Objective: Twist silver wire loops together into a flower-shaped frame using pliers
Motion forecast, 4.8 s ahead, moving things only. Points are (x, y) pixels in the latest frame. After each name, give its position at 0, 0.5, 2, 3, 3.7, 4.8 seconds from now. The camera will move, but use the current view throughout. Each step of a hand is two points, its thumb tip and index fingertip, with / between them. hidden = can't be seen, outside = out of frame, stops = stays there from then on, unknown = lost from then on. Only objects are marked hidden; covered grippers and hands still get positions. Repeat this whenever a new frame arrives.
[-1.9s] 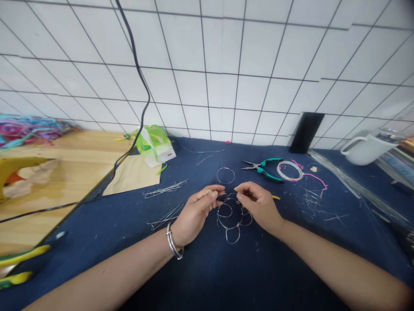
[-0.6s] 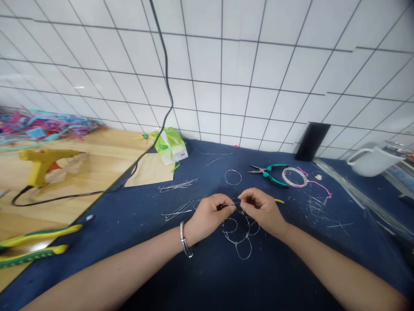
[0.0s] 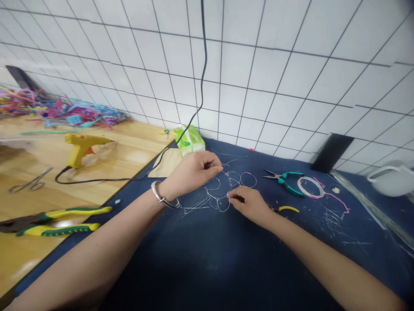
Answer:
silver wire flower frame: (220, 188) (222, 186) (257, 230) (252, 240) (250, 243) (258, 233)
left hand: (219, 168)/(216, 173) (218, 169)/(218, 173) (251, 210)/(249, 213) (260, 222)/(261, 219) (259, 220)/(259, 227) (252, 211)/(250, 215)
right hand: (233, 199)/(229, 199) (219, 201)/(218, 201) (273, 218)/(272, 225) (270, 215)/(269, 220) (269, 218)/(266, 222) (270, 220)/(267, 226)

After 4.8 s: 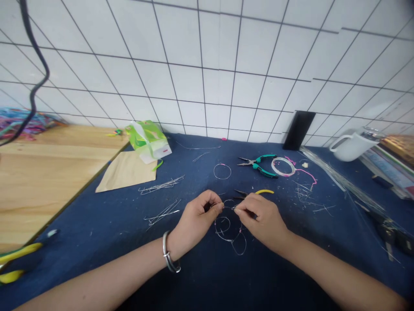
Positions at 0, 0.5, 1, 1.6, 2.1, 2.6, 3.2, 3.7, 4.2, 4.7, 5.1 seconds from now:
silver wire flower frame: (230, 226) (233, 230) (230, 233) (228, 237) (227, 239) (227, 241) (229, 243) (226, 244) (222, 242) (223, 242) (223, 235)
left hand: (222, 204)/(221, 209) (223, 208)/(223, 212) (226, 209)/(223, 212) (226, 209)/(224, 212) (226, 211)/(224, 213) (227, 211)/(224, 213) (227, 217)/(230, 213) (229, 223)/(231, 221) (223, 222)/(228, 224) (225, 221)/(228, 222) (222, 218)/(226, 217)
right hand: (241, 209)/(239, 216) (245, 206)/(243, 212) (247, 204)/(244, 210) (240, 211)/(237, 213) (241, 212)/(241, 216) (239, 216)/(241, 220) (243, 214)/(239, 212) (237, 214)/(235, 216) (237, 217)/(240, 222) (237, 217)/(240, 222) (240, 218)/(236, 214)

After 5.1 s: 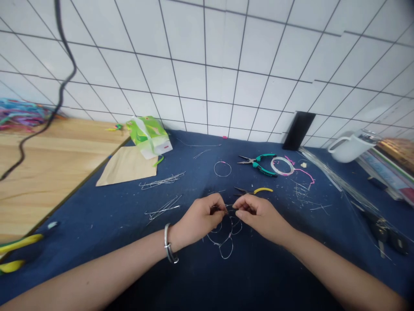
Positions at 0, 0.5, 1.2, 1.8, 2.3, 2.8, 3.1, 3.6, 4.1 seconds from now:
silver wire flower frame: (223, 230) (227, 226) (228, 226) (227, 227) (228, 225) (227, 217) (229, 218) (230, 222) (230, 222)
small yellow-handled pliers: (253, 193) (253, 193) (253, 193) (253, 193) (253, 198) (252, 197) (256, 201) (252, 203) (252, 205)
left hand: (223, 213)/(226, 213) (227, 207)/(226, 207) (228, 207)/(227, 207) (229, 209)/(230, 207) (228, 205)/(227, 206) (225, 199)/(223, 200) (225, 200)/(224, 202) (228, 204)/(227, 205) (226, 204)/(227, 204)
right hand: (240, 214)/(236, 210) (242, 209)/(241, 212) (241, 205)/(236, 207) (240, 211)/(237, 210) (247, 212)/(247, 189) (258, 202)/(256, 199) (256, 203)/(257, 202) (244, 211)/(246, 207) (245, 211)/(247, 210)

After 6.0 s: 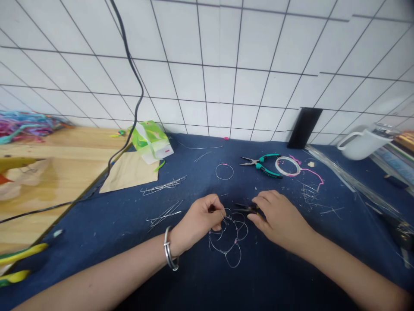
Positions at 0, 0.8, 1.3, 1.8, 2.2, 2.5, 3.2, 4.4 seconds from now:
right hand: (253, 215)/(255, 207) (241, 208)/(237, 211) (243, 207)/(241, 213) (246, 208)/(244, 213) (244, 207)/(246, 213) (245, 208)/(246, 212) (244, 210)/(247, 216) (242, 200)/(247, 206)

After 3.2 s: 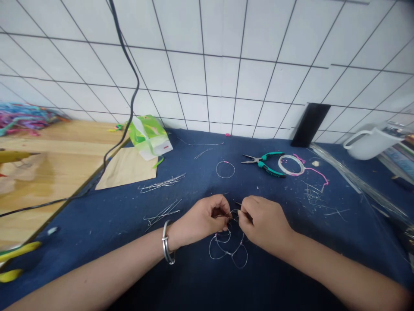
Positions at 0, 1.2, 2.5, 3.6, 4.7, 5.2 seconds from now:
silver wire flower frame: (229, 240) (223, 237) (219, 241) (222, 251) (224, 250) (225, 250)
small yellow-handled pliers: (251, 210) (251, 210) (251, 210) (251, 210) (260, 214) (256, 231)
left hand: (225, 222)/(230, 216) (226, 207)/(226, 212) (226, 212)/(227, 216) (228, 230)/(231, 229) (230, 226)/(229, 229) (230, 221)/(230, 225)
right hand: (245, 212)/(249, 217) (244, 201)/(249, 208) (244, 212)/(247, 218) (243, 224)/(249, 231) (268, 229)/(259, 207) (259, 237)/(246, 221)

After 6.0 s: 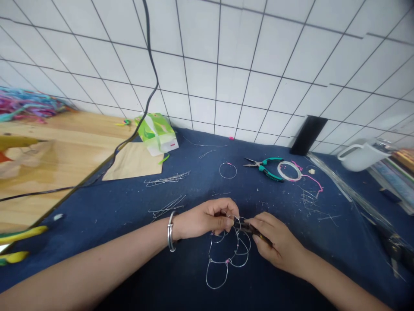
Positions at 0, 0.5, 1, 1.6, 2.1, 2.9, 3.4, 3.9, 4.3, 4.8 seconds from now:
silver wire flower frame: (226, 249) (226, 251) (234, 249) (233, 251) (222, 262) (219, 271) (233, 254) (233, 254) (225, 262) (223, 266)
small yellow-handled pliers: (255, 231) (254, 231) (256, 231) (255, 233) (254, 235) (251, 240) (253, 230) (254, 230) (254, 232) (253, 236)
left hand: (234, 223)/(236, 221) (235, 224)/(238, 223) (236, 226)/(236, 227) (237, 226)/(236, 229) (234, 240)/(232, 241) (232, 249)/(229, 249) (235, 230)/(236, 231) (236, 228)/(235, 231) (232, 240)/(232, 241) (233, 243)/(230, 244)
right hand: (258, 237)/(244, 226) (256, 237)/(245, 227) (257, 237)/(247, 228) (256, 237)/(248, 234) (256, 239)/(246, 224) (256, 244)/(244, 229) (258, 235)/(248, 223) (257, 236)/(246, 224) (258, 239)/(247, 223) (256, 241)/(245, 226)

